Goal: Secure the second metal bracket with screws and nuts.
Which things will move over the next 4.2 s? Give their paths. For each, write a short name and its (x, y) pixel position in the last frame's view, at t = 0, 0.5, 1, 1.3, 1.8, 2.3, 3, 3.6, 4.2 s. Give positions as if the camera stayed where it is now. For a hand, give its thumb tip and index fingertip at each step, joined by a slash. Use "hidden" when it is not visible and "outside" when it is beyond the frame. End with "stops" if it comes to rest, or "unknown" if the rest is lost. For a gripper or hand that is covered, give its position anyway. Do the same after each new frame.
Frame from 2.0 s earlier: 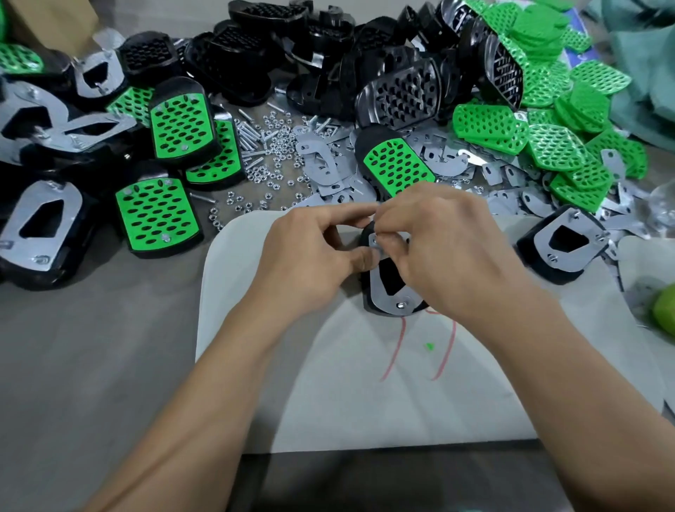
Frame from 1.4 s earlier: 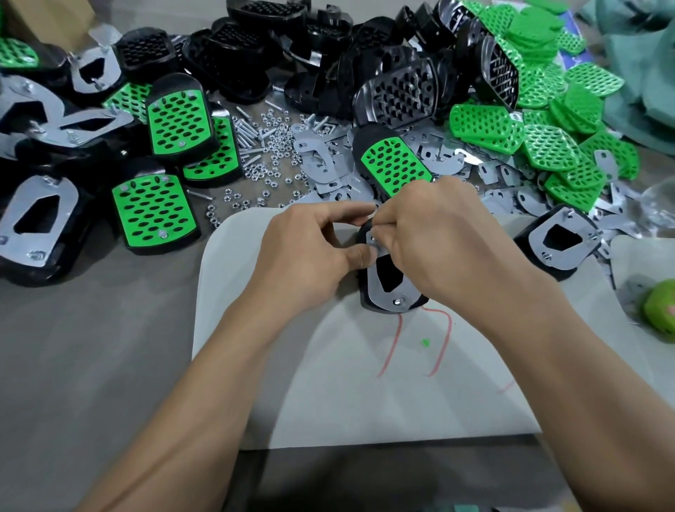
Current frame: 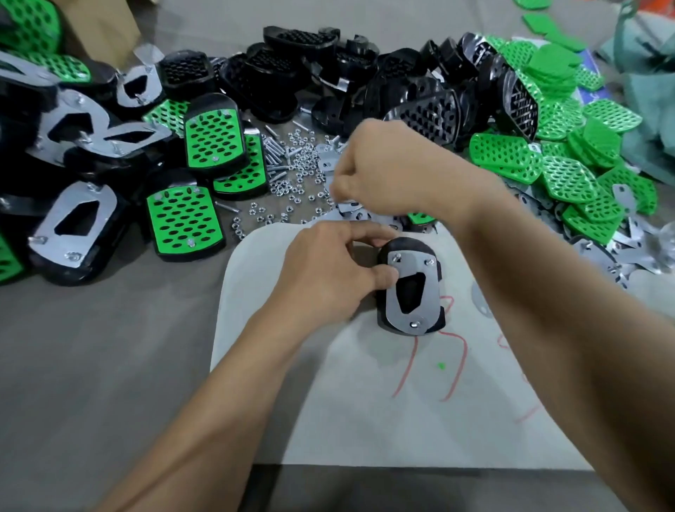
small silver nut: hidden hidden (388, 195) (413, 268) (404, 253) stops
left hand: (395, 272)/(401, 239) (389, 270)/(395, 239) (395, 270)/(397, 230) (405, 268)/(406, 224) (411, 273)/(425, 234) (409, 274)/(418, 233) (409, 273)/(419, 247) (411, 272)/(416, 245) (411, 275)/(423, 254)
right hand: (341, 172)/(351, 186) (313, 139)/(305, 137) (384, 202)/(379, 190) (410, 271)/(409, 267) (401, 257)/(404, 249) (399, 258)/(401, 256) (400, 258)/(401, 255) (409, 259)/(398, 252) (403, 257)/(406, 258)

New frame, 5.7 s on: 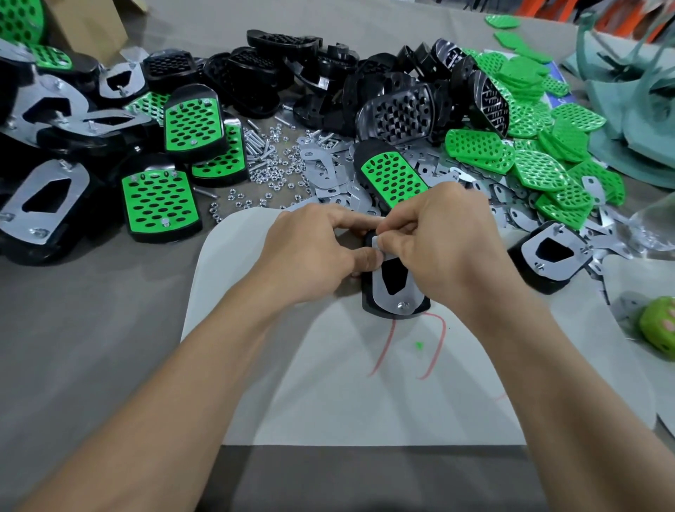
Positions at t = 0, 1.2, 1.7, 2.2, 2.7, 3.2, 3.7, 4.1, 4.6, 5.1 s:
left hand: (387, 252)/(395, 223) (388, 255)/(392, 223) (386, 255)/(391, 224) (385, 257)/(387, 236) (392, 255)/(397, 229) (391, 256)/(390, 222) (396, 287)/(399, 227) (399, 307)/(401, 292) (398, 307)/(402, 293) (408, 307)/(405, 295)
right hand: (384, 237)/(377, 239) (386, 240)/(376, 235) (379, 238)/(384, 232) (376, 229)/(402, 227) (380, 227)/(391, 228) (402, 239)/(402, 243) (426, 291)/(429, 283) (435, 296)/(426, 301) (442, 293)/(437, 295) (422, 304)/(423, 301)

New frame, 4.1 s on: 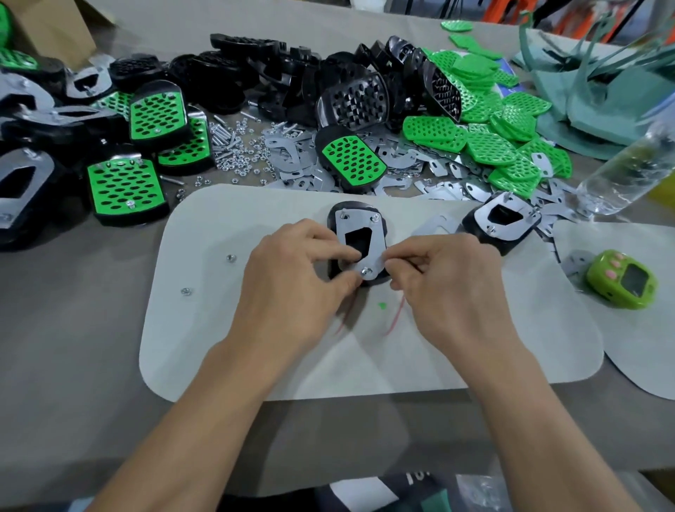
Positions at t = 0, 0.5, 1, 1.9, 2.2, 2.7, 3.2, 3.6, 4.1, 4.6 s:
right hand: (392, 259)/(382, 263) (398, 256)/(391, 255) (379, 266)/(377, 260) (361, 266)/(362, 269) (357, 265)/(364, 274) (352, 265)/(381, 275) (369, 270)/(379, 284) (362, 261)/(372, 279) (363, 263)/(372, 273) (400, 255)/(368, 267)

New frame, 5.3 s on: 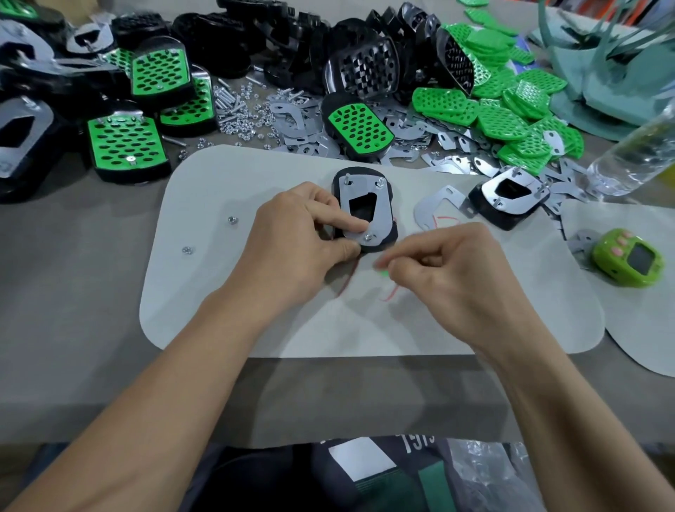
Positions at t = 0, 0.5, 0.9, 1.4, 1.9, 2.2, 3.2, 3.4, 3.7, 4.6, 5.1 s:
black pedal with silver metal bracket: (364, 208) (366, 208) (364, 209) (363, 207) (359, 207) (361, 208) (386, 223) stops
small silver nut: hidden hidden hidden hidden hidden hidden (365, 186) (366, 188) (367, 185) (374, 181) (375, 177)
left hand: (358, 245)/(366, 218) (358, 246)/(366, 219) (359, 248)/(369, 223) (364, 231)/(357, 238) (320, 259)/(353, 256) (330, 179)/(333, 169) (383, 195)/(377, 179) (383, 196)/(377, 179) (384, 193)/(382, 174) (385, 194)/(376, 173) (384, 194)/(376, 172)
right hand: (396, 264)/(369, 252) (381, 273)/(378, 273) (389, 246)/(388, 249) (280, 105)/(271, 119) (270, 107)/(261, 97) (292, 73)/(288, 83) (382, 178)/(355, 183) (379, 177)/(360, 184) (379, 180)/(364, 184) (373, 156)/(395, 189) (388, 144)/(370, 174)

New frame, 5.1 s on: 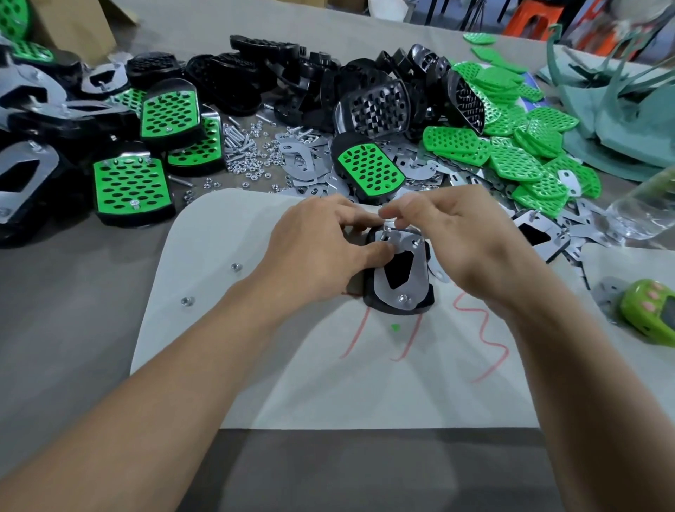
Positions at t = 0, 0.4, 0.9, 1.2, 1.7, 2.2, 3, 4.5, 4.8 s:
left hand: (396, 241)/(387, 216) (394, 241)/(387, 215) (404, 262)/(397, 226) (404, 257)/(392, 222) (403, 256)/(394, 222) (403, 254)/(390, 221) (402, 256)/(392, 223) (403, 254)/(391, 224) (405, 255)/(401, 224)
right hand: (402, 194)/(382, 221) (414, 230)/(391, 228) (384, 244)/(369, 240) (390, 225)/(384, 224) (388, 230)/(382, 231) (378, 228)/(393, 244) (391, 230)/(382, 240) (373, 231)/(404, 239) (385, 223)/(396, 228)

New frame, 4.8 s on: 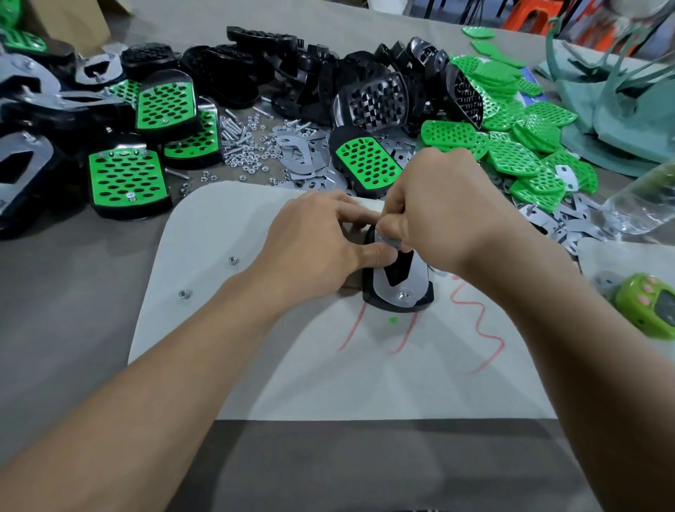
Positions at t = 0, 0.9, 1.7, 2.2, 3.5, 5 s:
left hand: (403, 248)/(399, 217) (405, 246)/(395, 226) (400, 249)/(390, 217) (399, 248)/(389, 216) (403, 254)/(394, 226) (401, 253)/(388, 229)
right hand: (384, 216)/(394, 221) (379, 217)/(402, 217) (398, 185)/(388, 246) (394, 228)/(384, 225) (392, 233)/(378, 236) (372, 222)/(401, 237)

